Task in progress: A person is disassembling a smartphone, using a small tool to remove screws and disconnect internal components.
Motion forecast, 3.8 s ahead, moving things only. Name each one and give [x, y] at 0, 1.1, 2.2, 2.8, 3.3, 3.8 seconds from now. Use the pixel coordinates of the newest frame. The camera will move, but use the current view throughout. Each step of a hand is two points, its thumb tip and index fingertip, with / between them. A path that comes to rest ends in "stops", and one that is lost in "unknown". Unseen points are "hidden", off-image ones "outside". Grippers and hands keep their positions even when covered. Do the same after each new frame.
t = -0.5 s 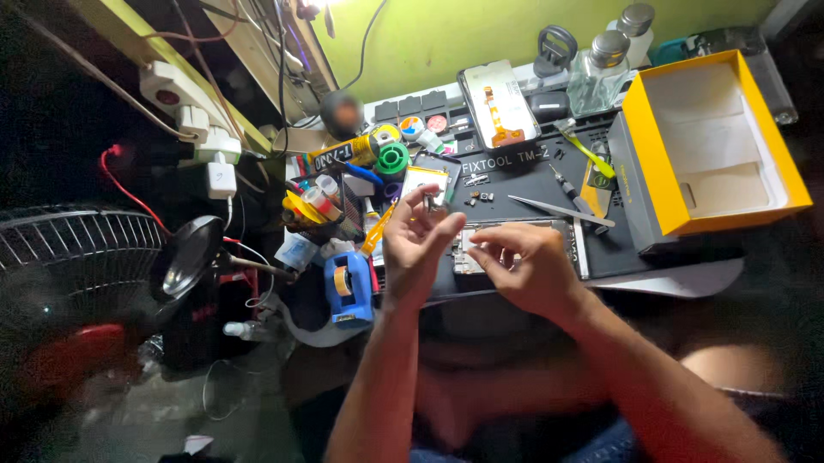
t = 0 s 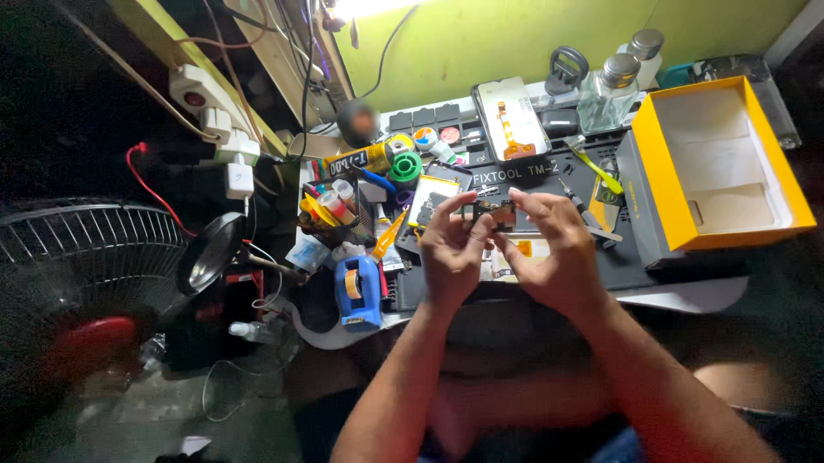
small phone circuit board: [491, 212] [509, 216] [464, 211] [466, 218] [460, 215] [457, 213]
left hand: [489, 218]/[475, 193] [510, 239]/[486, 200] [464, 221]/[442, 213] [463, 218]/[453, 225] [461, 221]/[453, 220] [457, 220]/[449, 214]
right hand: [504, 239]/[511, 188] [518, 234]/[521, 197] [505, 277]/[512, 282] [494, 292]/[508, 298] [497, 270]/[503, 280] [501, 266]/[502, 274]

